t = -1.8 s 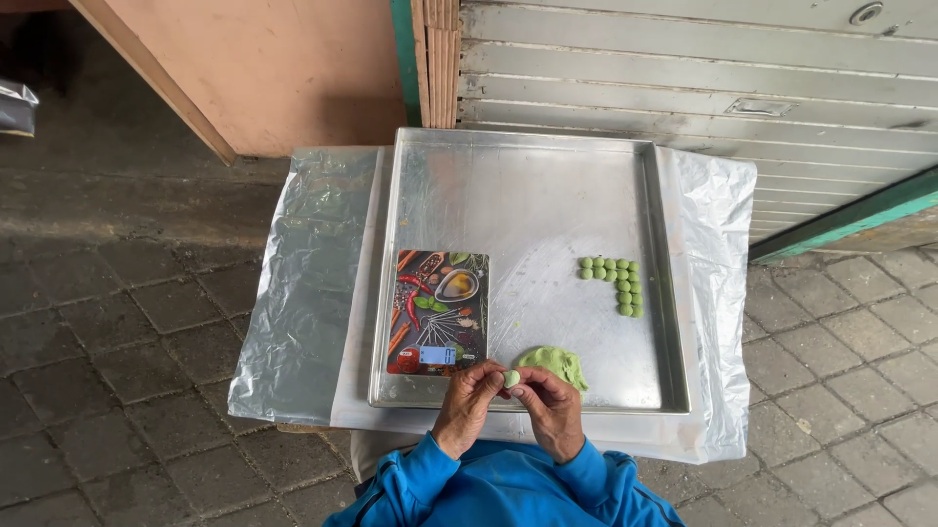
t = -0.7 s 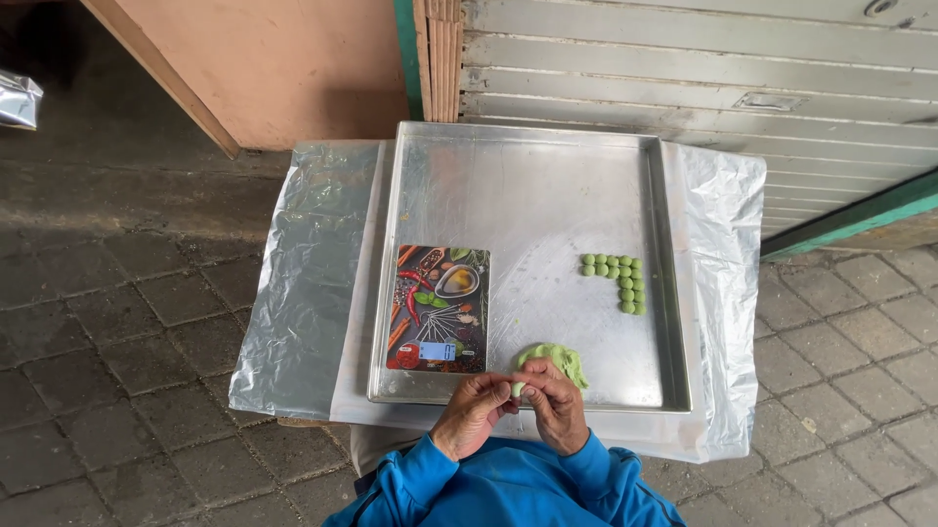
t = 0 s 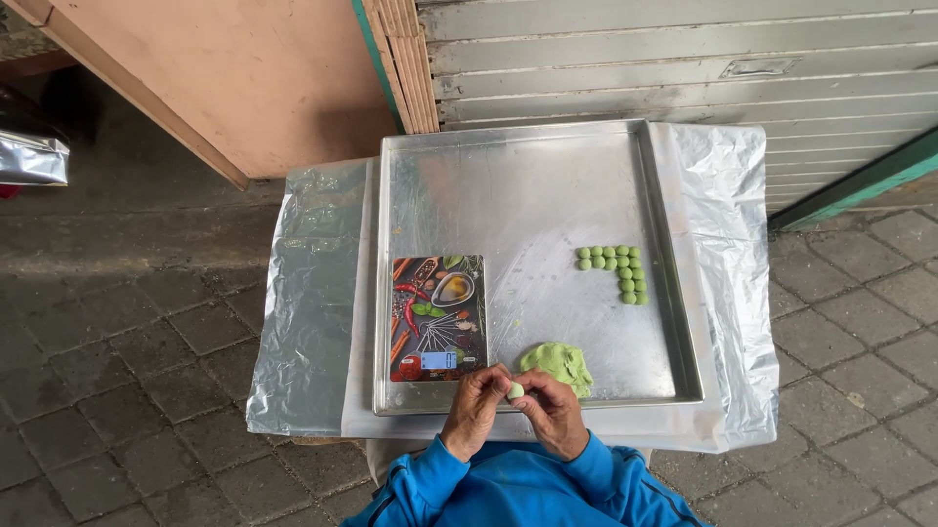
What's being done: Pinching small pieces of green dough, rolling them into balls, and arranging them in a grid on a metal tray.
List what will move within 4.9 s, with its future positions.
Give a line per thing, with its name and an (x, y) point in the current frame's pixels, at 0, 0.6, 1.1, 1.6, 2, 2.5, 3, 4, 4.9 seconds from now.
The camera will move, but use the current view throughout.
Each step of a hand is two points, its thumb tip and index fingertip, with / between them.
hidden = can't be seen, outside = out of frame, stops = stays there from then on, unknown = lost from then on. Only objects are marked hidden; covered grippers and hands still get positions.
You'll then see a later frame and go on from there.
left hand: (507, 381)/(509, 401) (504, 379)/(517, 394) (493, 381)/(505, 383) (491, 385)/(501, 387) (490, 385)/(508, 376) (495, 384)/(508, 407) (503, 390)/(517, 406) (497, 388)/(502, 383) (499, 391)/(505, 410)
right hand: (516, 402)/(511, 386) (514, 400)/(512, 383) (505, 401)/(499, 378) (511, 388)/(507, 379) (501, 394)/(493, 392) (502, 412)/(499, 382) (515, 408)/(505, 386) (512, 387)/(507, 375) (510, 410)/(502, 395)

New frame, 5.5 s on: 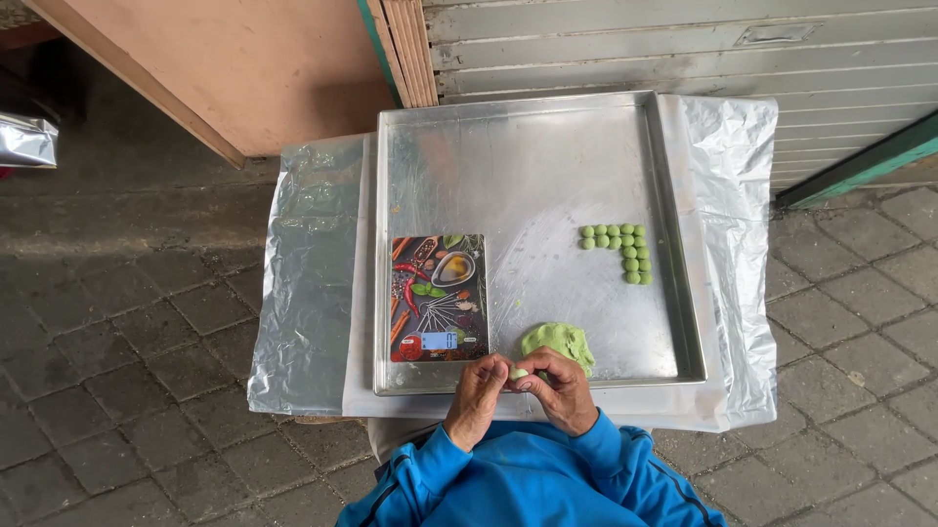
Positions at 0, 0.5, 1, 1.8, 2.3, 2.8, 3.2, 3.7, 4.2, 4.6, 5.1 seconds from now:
small green dough piece: (519, 373) (514, 379) (500, 375) (503, 362) (514, 371) (516, 372) (506, 382) (500, 386) (503, 380) (507, 379) (511, 374)
left hand: (508, 369)/(514, 382) (502, 373)/(511, 388) (490, 374)/(514, 375) (509, 376)/(508, 358) (509, 376)/(513, 361) (509, 366)/(523, 364) (498, 373)/(507, 393) (496, 383)/(502, 393) (498, 373)/(505, 382) (504, 377)/(506, 387) (508, 373)/(515, 369)
right hand: (521, 384)/(515, 372) (509, 392)/(508, 379) (503, 379)/(503, 372) (515, 362)/(513, 357) (520, 367)/(523, 353) (507, 391)/(524, 361) (501, 396)/(501, 372) (500, 396)/(495, 378) (502, 384)/(496, 375) (518, 371)/(507, 368) (513, 381)/(513, 360)

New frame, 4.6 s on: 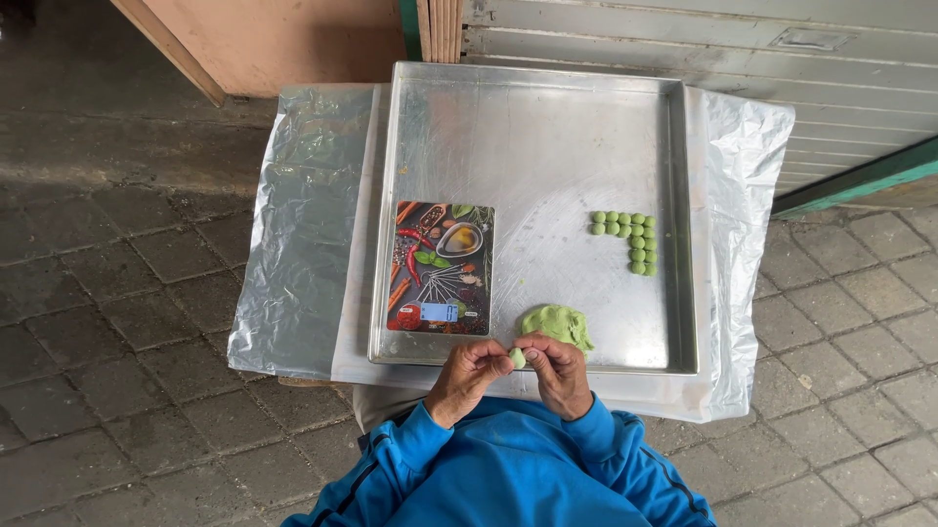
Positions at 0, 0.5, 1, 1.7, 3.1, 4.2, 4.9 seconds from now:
left hand: (515, 356)/(514, 365) (521, 351)/(527, 349) (517, 355)/(526, 364) (507, 346)/(514, 362) (512, 348)/(520, 348) (513, 348)/(519, 345) (494, 339)/(508, 311)
right hand: (528, 351)/(516, 346) (520, 360)/(520, 339) (518, 376)/(521, 349) (515, 365)/(504, 348) (521, 362)/(511, 338) (522, 347)/(520, 342) (497, 361)/(502, 350)

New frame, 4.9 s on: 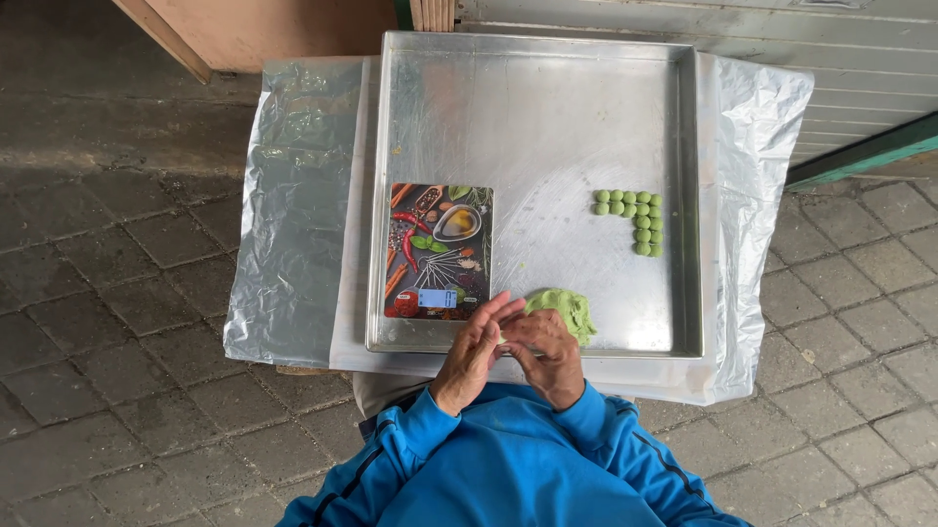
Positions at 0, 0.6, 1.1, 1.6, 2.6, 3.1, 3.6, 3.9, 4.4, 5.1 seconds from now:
small green dough piece: (501, 340) hidden hidden hidden (506, 326) (556, 334) hidden hidden hidden hidden
left hand: (495, 322)/(510, 292) (518, 331)/(553, 292) (496, 329)/(544, 270) (510, 359)/(513, 310) (513, 329)/(524, 313) (530, 342)/(545, 322) (472, 313)/(500, 273) (490, 365)/(507, 318) (490, 372)/(498, 310) (472, 320)/(470, 307)
right hand: (499, 344)/(503, 332) (543, 351)/(560, 287) (540, 369)/(568, 299) (513, 373)/(522, 306) (504, 338)/(505, 317) (555, 347)/(541, 311) (506, 362)/(516, 299) (497, 401)/(490, 330) (471, 471)/(447, 400) (469, 404)/(460, 322)

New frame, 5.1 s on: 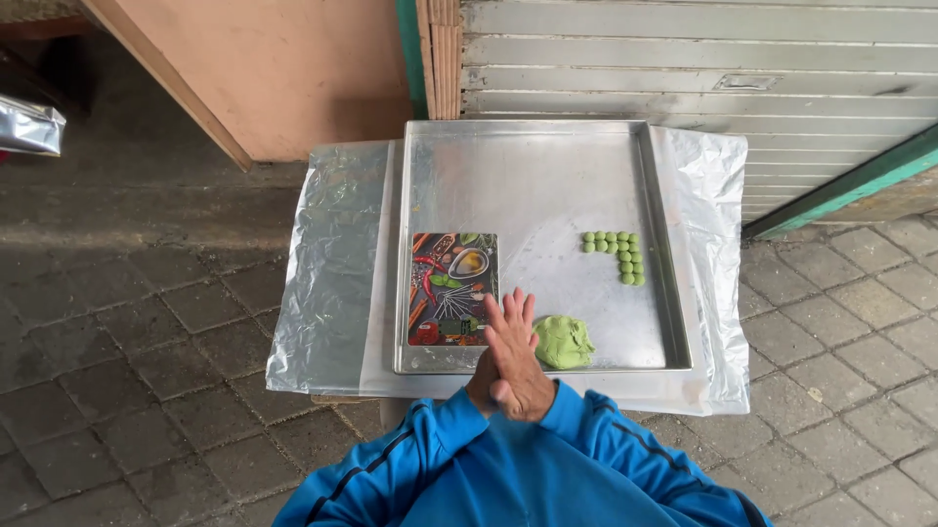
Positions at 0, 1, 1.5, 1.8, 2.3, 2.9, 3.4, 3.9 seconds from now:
left hand: (491, 326)/(490, 306) (492, 298)/(526, 259) (482, 309)/(520, 271) (500, 372)/(509, 314) (490, 306)/(527, 265) (482, 340)/(494, 278) (481, 291)/(503, 252) (484, 297)/(514, 252)
right hand: (494, 383)/(483, 315) (529, 355)/(530, 290) (525, 352)/(521, 288) (534, 369)/(521, 294) (525, 397)/(517, 326) (501, 379)/(486, 314) (516, 353)/(511, 294) (526, 335)/(523, 276)

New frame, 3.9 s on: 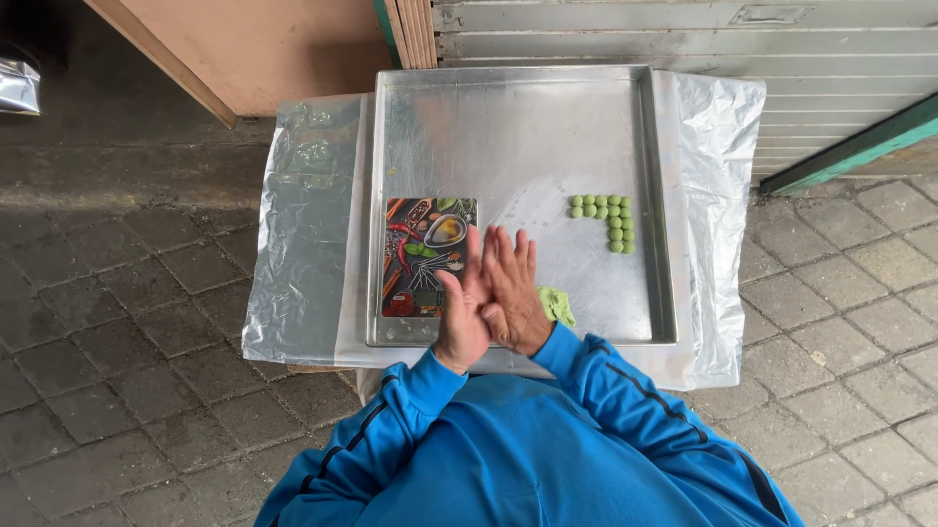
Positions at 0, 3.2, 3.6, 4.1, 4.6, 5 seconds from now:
left hand: (438, 275)/(477, 224) (401, 316)/(402, 282) (403, 280)/(444, 228) (441, 270)/(484, 230) (445, 274)/(491, 241) (430, 344)/(425, 285)
right hand: (484, 314)/(480, 252) (465, 275)/(454, 226) (456, 332)/(446, 268) (484, 315)/(481, 247) (474, 308)/(466, 239) (444, 341)/(427, 271)

